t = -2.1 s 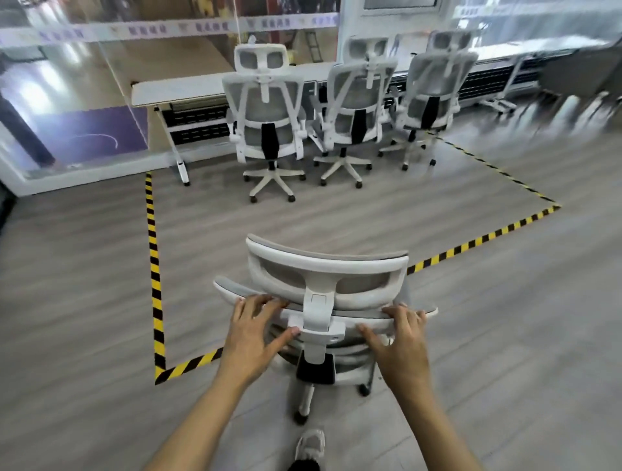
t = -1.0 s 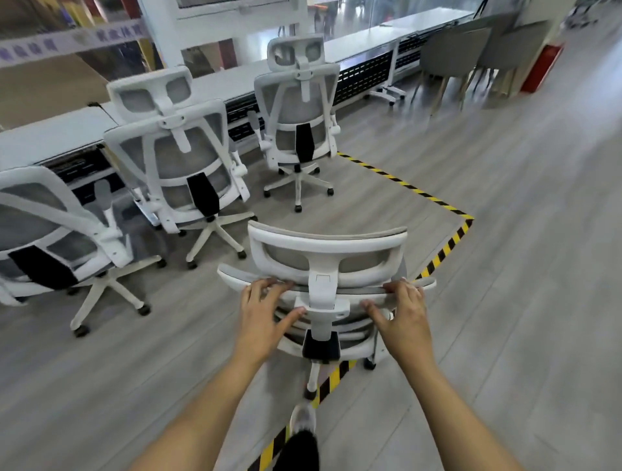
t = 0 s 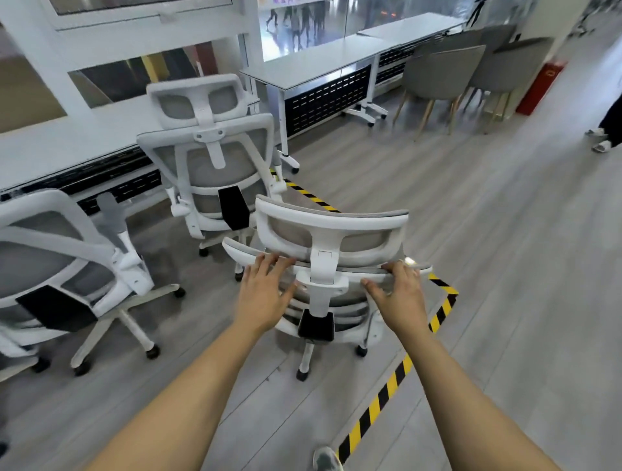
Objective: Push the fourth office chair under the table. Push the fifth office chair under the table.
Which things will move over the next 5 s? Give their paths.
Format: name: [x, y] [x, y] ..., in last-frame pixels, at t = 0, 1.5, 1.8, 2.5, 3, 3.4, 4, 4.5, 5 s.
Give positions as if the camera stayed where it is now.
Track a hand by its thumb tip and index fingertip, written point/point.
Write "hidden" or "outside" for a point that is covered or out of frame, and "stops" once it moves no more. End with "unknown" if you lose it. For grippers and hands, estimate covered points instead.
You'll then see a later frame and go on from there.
left hand: [298, 278]/[294, 257] outside unknown
right hand: [366, 276]/[382, 269] outside unknown

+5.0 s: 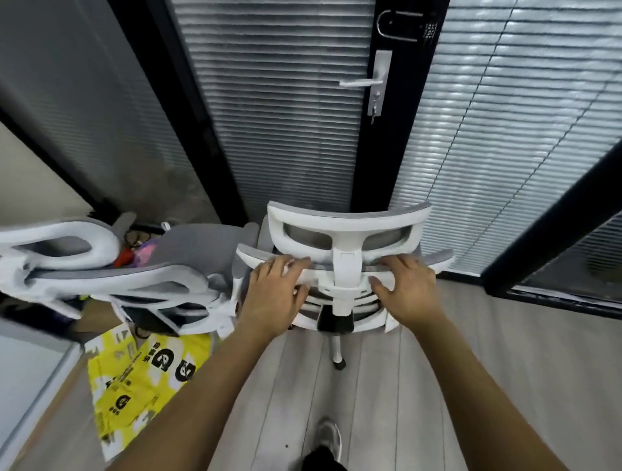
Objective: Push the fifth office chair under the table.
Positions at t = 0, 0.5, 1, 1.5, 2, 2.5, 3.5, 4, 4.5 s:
white mesh office chair: [342, 286] [349, 304] [379, 426] outside hidden hidden hidden hidden hidden
left hand: [306, 285]/[305, 264] [297, 302]/[298, 287] [328, 406]/[341, 386] outside unknown
right hand: [372, 278]/[382, 266] [374, 326]/[388, 312] outside outside unknown

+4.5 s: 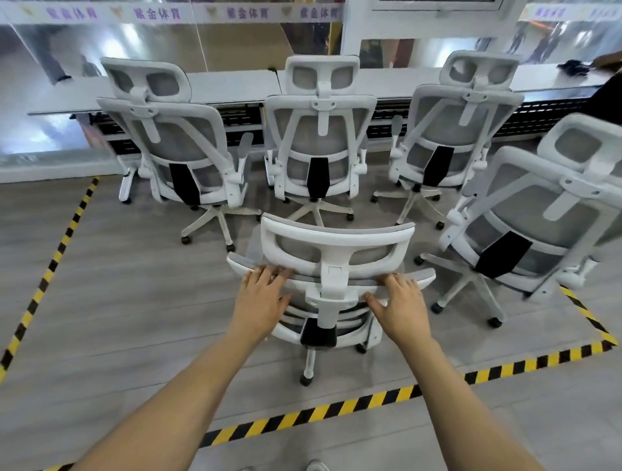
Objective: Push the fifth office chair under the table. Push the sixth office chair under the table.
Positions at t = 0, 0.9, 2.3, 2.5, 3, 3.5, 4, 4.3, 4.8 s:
left hand: [287, 296]/[287, 273] outside unknown
right hand: [367, 293]/[377, 285] [72, 461]/[55, 424] unknown

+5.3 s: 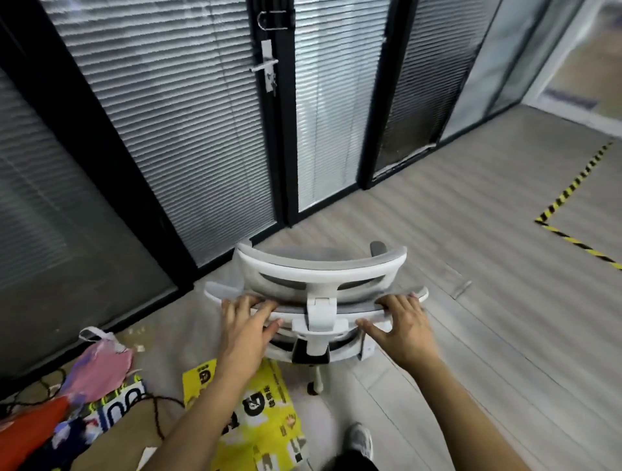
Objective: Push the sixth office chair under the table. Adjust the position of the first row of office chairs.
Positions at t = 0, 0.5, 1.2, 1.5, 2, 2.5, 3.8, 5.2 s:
white mesh office chair: [319, 319] [449, 310] [615, 284] outside outside outside outside outside
left hand: [285, 318]/[280, 307] [474, 276]/[466, 267] outside outside outside outside outside outside
right hand: [367, 320]/[383, 309] [554, 311]/[573, 307] outside outside outside outside outside outside

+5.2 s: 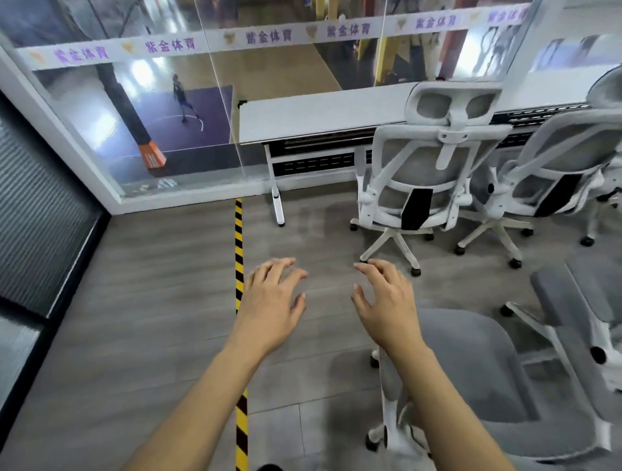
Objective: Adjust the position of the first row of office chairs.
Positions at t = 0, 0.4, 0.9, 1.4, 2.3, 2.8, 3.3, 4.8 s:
white mesh office chair: [426, 177] [426, 177] [426, 177] [430, 176] [400, 190] [373, 181] [369, 174] [392, 166]
left hand: [301, 291]/[303, 273] [321, 196]/[324, 186] [357, 136]/[362, 128] [402, 119]/[404, 112] [372, 143]/[367, 141] [350, 133]/[344, 132] [346, 133]/[339, 127] [519, 102]/[521, 97]
right hand: [359, 285]/[359, 265] [370, 204]/[372, 192] [403, 148]/[408, 139] [463, 122]/[469, 115] [439, 133]/[446, 132] [411, 130]/[418, 124] [406, 125]/[413, 120] [558, 106]/[563, 98]

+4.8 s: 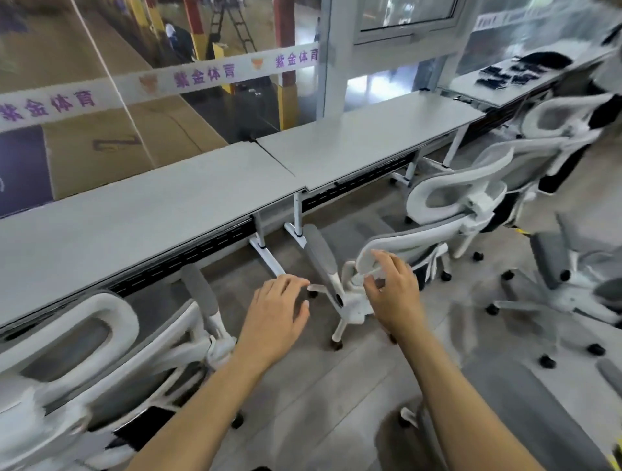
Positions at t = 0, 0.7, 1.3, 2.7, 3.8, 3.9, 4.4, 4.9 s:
white mesh office chair: [408, 253] [418, 244] [426, 243] [395, 244] [405, 225] [409, 223] [431, 213] [458, 189]
left hand: [308, 299]/[310, 283] [423, 245]/[418, 226] [419, 243]/[412, 239] [368, 251]/[360, 242] [371, 239]/[357, 241] [374, 238]/[359, 240] [399, 223]/[385, 217] [487, 163]/[481, 153]
right hand: [373, 275]/[376, 255] [490, 224]/[491, 212] [492, 212]/[483, 201] [441, 216]/[435, 204] [433, 211]/[429, 201] [434, 211]/[429, 200] [442, 203]/[437, 195] [490, 158]/[488, 143]

